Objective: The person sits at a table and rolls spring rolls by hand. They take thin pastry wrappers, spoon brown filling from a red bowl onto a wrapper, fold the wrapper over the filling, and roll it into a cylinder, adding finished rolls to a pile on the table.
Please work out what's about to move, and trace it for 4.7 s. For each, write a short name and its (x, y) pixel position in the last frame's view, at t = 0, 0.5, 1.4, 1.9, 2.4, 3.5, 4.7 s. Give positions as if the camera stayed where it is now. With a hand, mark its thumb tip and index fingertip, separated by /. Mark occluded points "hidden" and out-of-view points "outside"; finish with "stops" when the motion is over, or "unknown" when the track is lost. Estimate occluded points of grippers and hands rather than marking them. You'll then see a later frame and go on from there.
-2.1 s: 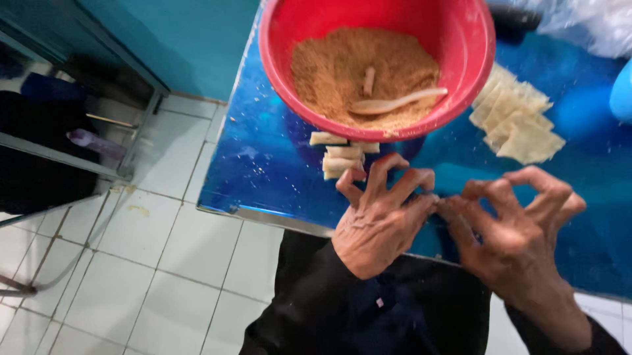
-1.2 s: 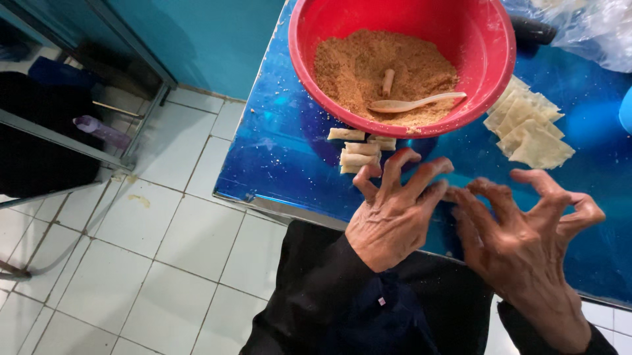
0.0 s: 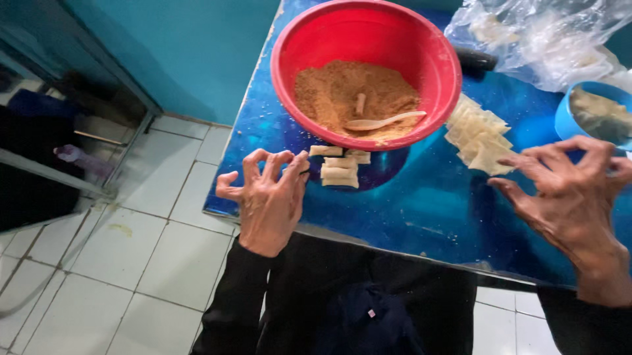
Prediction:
white plastic spoon: (380, 122) (380, 122) (380, 122) (380, 122) (380, 122) (380, 122) (374, 111)
thin pastry wrapper: (492, 158) (513, 142) (553, 104) (467, 201) (439, 230) (431, 227) (420, 218)
left hand: (303, 174)/(304, 152) (469, 211)/(491, 169) (476, 205)/(480, 165) (446, 213)/(460, 195) (400, 250)/(414, 243) (412, 245)/(414, 232) (413, 238)/(410, 225)
right hand: (498, 181)/(513, 165) (528, 149)/(534, 150) (572, 89)/(570, 99) (469, 214)/(475, 206) (460, 258)/(467, 246) (462, 151)/(454, 142) (392, 95)/(392, 95)

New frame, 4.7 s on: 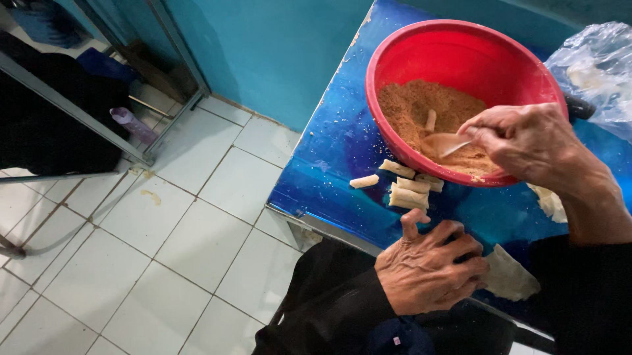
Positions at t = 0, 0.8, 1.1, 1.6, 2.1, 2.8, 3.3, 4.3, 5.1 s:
white plastic spoon: (456, 143) (523, 154) (572, 205) (544, 287) (533, 282) (557, 285) (513, 292) (490, 163) (490, 163)
left hand: (476, 287)/(476, 272) (474, 283)/(488, 267) (473, 285)/(484, 265) (478, 291)/(482, 261) (478, 293)/(480, 263) (477, 279)/(480, 263) (464, 276)/(479, 264) (471, 277)/(479, 270) (495, 286)/(498, 278)
right hand: (477, 130)/(474, 129) (558, 147)/(553, 141) (622, 200)/(601, 201) (580, 300)/(575, 291) (576, 307)/(563, 291) (592, 299)/(588, 291) (545, 317)/(549, 318) (528, 199)/(527, 179) (527, 294)/(545, 289)

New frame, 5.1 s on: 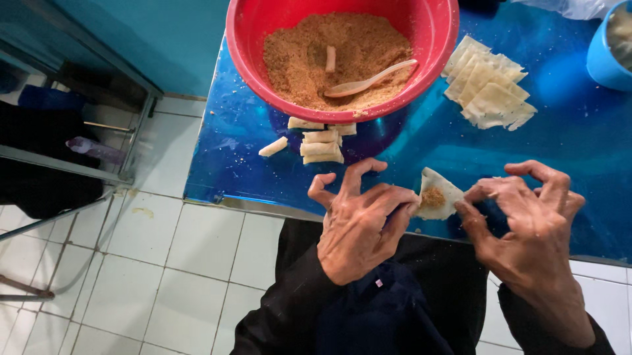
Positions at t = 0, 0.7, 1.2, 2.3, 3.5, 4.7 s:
thin pastry wrapper: (436, 196) (434, 196) (433, 195) (429, 184) hidden (422, 153)
left hand: (411, 211)/(413, 201) (412, 212)/(423, 199) (412, 211)/(419, 201) (416, 200)/(419, 191) (424, 189)/(423, 174) (379, 171)/(394, 132)
right hand: (455, 208)/(470, 198) (450, 217)/(450, 197) (444, 230)/(446, 208) (445, 196)/(438, 181) (438, 196)/(442, 184) (433, 180)/(436, 133)

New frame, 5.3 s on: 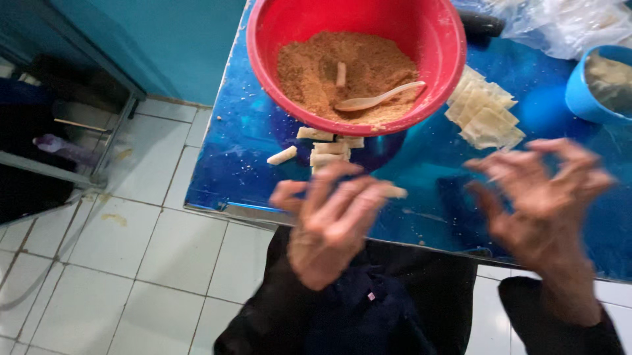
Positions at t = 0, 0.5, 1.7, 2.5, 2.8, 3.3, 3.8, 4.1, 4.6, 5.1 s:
white plastic spoon: (376, 100) (376, 100) (376, 100) (376, 100) (373, 95) (367, 87) (367, 67) (402, 58) (426, 80) (442, 70)
thin pastry wrapper: (391, 191) (305, 151) stops
thin pastry wrapper: (491, 127) (486, 123) (439, 208) (428, 223) stops
left hand: (377, 203)/(389, 193) (307, 164)/(300, 139) (406, 221)/(423, 208) (399, 225)/(398, 205) (401, 224)/(397, 202) (404, 225)/(400, 202) (404, 228)/(400, 204) stops
right hand: (473, 189)/(480, 171) (503, 146)/(516, 136) (452, 235)/(457, 212) (442, 95)/(443, 79) (397, 107)/(407, 88) (394, 85)/(389, 72) (384, 47)/(382, 50) (438, 39)/(432, 37) (458, 66)/(456, 61) (481, 61)/(467, 60)

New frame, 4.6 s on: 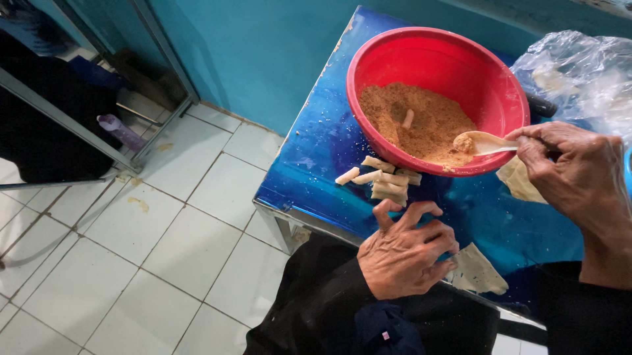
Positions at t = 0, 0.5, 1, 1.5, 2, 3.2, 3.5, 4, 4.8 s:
white plastic spoon: (492, 145) (511, 140) (530, 261) (490, 274) (513, 277) (429, 146) stops
left hand: (449, 272)/(447, 252) (448, 272)/(447, 254) (442, 275)/(451, 258) (440, 289)/(441, 265) (440, 294)/(442, 269) (449, 282)/(453, 274) (460, 287)/(466, 276) (449, 288)/(464, 280) (462, 286)/(461, 279)
right hand: (524, 139)/(521, 135) (550, 140)/(535, 137) (570, 272)/(557, 262) (527, 293)/(525, 287) (550, 283)/(543, 285) (499, 303)/(512, 298) (494, 299)/(503, 290) (478, 302)/(483, 283) (476, 311)/(484, 284)

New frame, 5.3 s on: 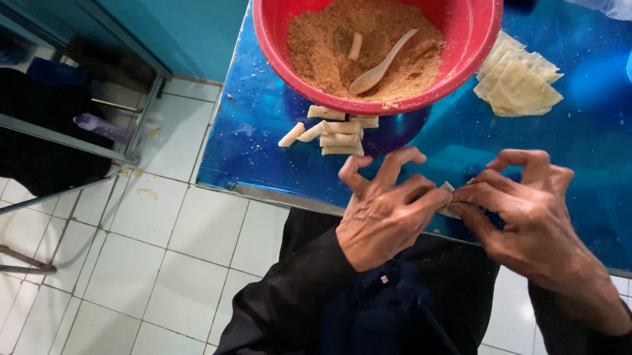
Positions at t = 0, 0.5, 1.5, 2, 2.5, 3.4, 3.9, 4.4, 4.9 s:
thin pastry wrapper: (449, 200) (448, 196) (447, 196) (449, 193) (442, 172) (353, 152) (308, 125) stops
thin pastry wrapper: (523, 92) (523, 92) (523, 92) (523, 92) (523, 92) (523, 92) (516, 78) (511, 78) (543, 19)
left hand: (432, 211)/(444, 198) (435, 214)/(435, 206) (442, 205)/(443, 189) (439, 197)/(438, 192) (397, 201)/(404, 165) (334, 166)/(333, 158) (309, 123)/(302, 110) (487, 160)/(496, 101) (490, 166)/(477, 102)
right hand: (457, 214)/(458, 199) (458, 224)/(460, 204) (460, 207)/(462, 197) (467, 201)/(462, 186) (444, 194)/(454, 154) (528, 135)/(538, 127) (526, 103)/(544, 91) (534, 73)/(546, 76) (594, 15)/(590, 17)

